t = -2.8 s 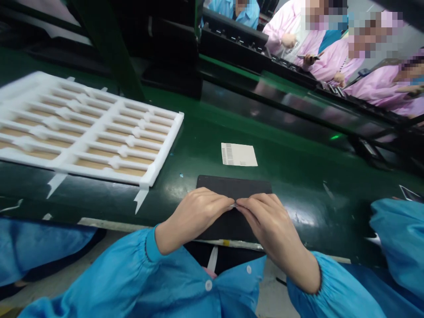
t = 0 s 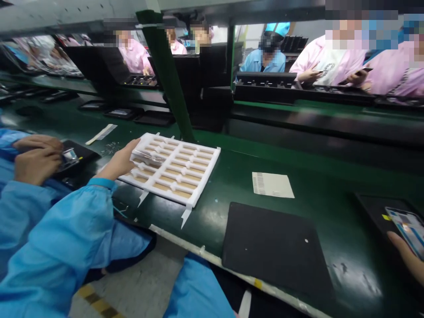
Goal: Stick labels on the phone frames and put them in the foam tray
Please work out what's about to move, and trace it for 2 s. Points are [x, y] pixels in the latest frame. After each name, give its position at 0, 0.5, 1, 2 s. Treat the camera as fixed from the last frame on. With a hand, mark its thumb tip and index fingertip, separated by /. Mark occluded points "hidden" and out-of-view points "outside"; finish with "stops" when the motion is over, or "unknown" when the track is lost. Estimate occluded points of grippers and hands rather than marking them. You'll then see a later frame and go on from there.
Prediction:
phone frame: hidden hidden [314, 230] [274, 222]
black plastic tray: [392, 233] [392, 233] [392, 233] [274, 140]
left hand: [147, 156]/[140, 139] [241, 215]/[256, 210] [307, 239]/[301, 214] [278, 212]/[277, 209]

